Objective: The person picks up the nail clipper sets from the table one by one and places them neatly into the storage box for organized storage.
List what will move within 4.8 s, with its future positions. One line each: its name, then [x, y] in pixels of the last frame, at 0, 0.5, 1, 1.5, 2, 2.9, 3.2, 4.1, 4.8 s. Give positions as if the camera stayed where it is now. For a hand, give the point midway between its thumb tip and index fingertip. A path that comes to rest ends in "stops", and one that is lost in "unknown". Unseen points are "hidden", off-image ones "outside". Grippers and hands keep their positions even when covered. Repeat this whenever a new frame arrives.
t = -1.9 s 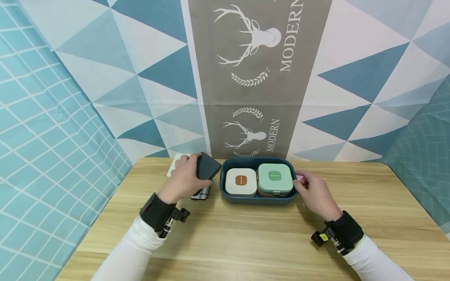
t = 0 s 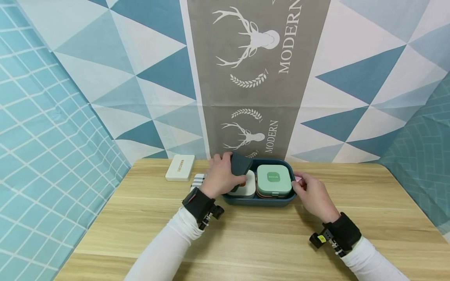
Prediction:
dark green rectangular case: [238, 169] [242, 170] [244, 172] [244, 174] [244, 176] stops
left hand: [234, 165] [238, 165] [241, 165] [244, 166] [245, 167] [246, 170] [245, 171] stops

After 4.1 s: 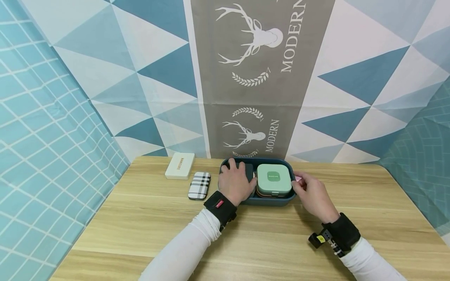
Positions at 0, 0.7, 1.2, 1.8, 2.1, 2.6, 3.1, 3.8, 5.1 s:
left hand: [244, 172] [243, 172] [242, 166] [229, 158] [217, 155] [200, 154] [188, 156] [182, 157] [180, 162]

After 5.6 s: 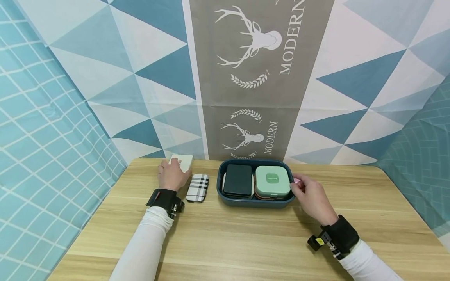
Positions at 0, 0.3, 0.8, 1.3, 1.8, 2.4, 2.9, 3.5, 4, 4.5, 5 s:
cream rectangular case with gold lettering: [180, 165] [180, 166] [180, 165] [180, 165] [181, 164] [183, 160] [189, 155] [192, 153] [199, 154] [207, 155] [214, 158]
left hand: [178, 166] [178, 168] [178, 168] [178, 167] [178, 167] [181, 163] [187, 159] [190, 157] [196, 159] [203, 160] [212, 164]

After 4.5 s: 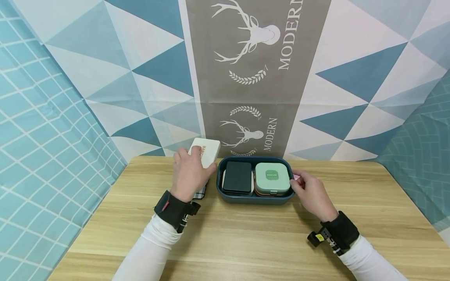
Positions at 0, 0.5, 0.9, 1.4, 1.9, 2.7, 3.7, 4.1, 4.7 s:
cream rectangular case with gold lettering: [204, 153] [211, 156] [218, 158] [225, 160] [232, 163] [237, 166] [237, 168] stops
left hand: [202, 158] [210, 161] [215, 164] [223, 166] [231, 169] [237, 171] [239, 173] stops

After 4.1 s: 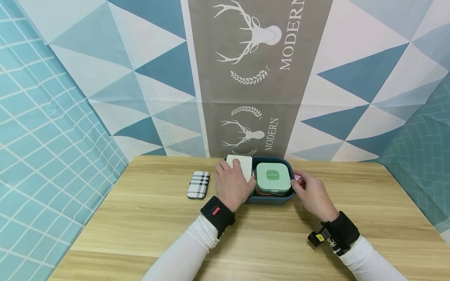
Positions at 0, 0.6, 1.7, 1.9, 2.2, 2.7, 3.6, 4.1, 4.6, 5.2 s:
left hand: [240, 174] [241, 175] [241, 175] [241, 172] [240, 170] [238, 166] [233, 161] [229, 159] [221, 157] [207, 158]

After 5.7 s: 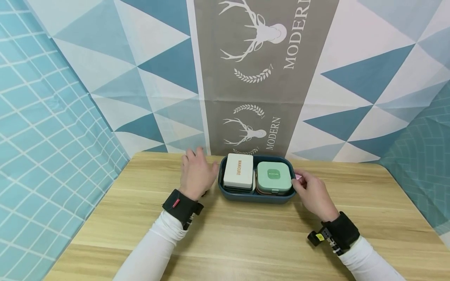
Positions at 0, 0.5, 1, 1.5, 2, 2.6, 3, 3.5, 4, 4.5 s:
left hand: [204, 158] [200, 161] [199, 168] [198, 177] [198, 181] stops

